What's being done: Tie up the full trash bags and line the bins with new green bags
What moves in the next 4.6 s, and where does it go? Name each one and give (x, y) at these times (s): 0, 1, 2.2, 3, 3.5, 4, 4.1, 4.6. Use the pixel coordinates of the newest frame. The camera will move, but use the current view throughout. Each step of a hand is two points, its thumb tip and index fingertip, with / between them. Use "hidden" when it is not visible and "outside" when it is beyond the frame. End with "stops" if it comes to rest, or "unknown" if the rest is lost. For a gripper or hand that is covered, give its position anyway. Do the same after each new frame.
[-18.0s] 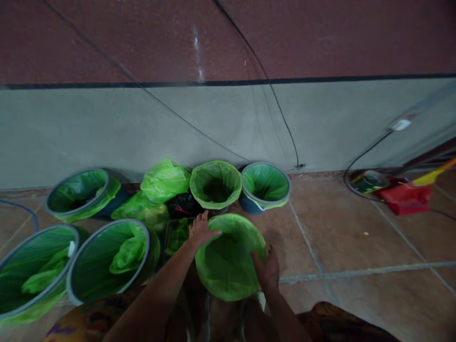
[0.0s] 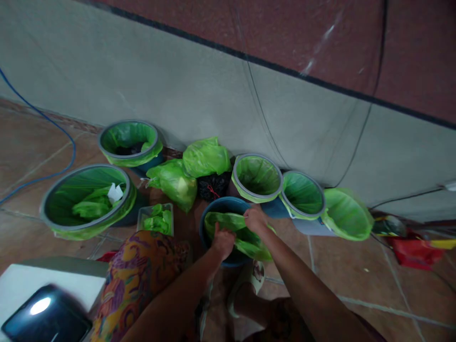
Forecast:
green drawstring trash bag: (239, 235) (247, 239) (255, 239) (241, 237) (246, 240) (247, 243) (246, 240) (241, 237)
left hand: (230, 239)/(233, 241) (252, 199)/(255, 200) (248, 223)/(250, 225) (244, 217)/(245, 221) (244, 219)/(247, 216) (249, 216)/(248, 222) (247, 215)/(245, 221) (235, 217)/(232, 222)
right hand: (248, 220)/(244, 218) (246, 216)/(244, 204) (260, 216)/(250, 210) (253, 230)/(252, 236) (248, 222)/(242, 222) (248, 221)/(243, 218) (251, 215)/(245, 215) (259, 216)/(255, 218)

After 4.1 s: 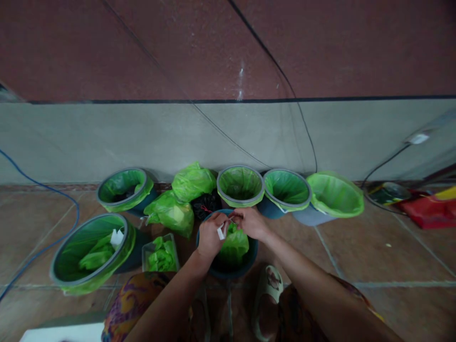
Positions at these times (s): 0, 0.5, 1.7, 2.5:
right hand: (234, 220)/(229, 222) (243, 220)/(242, 223) (233, 223)/(226, 224) (234, 223)/(228, 228)

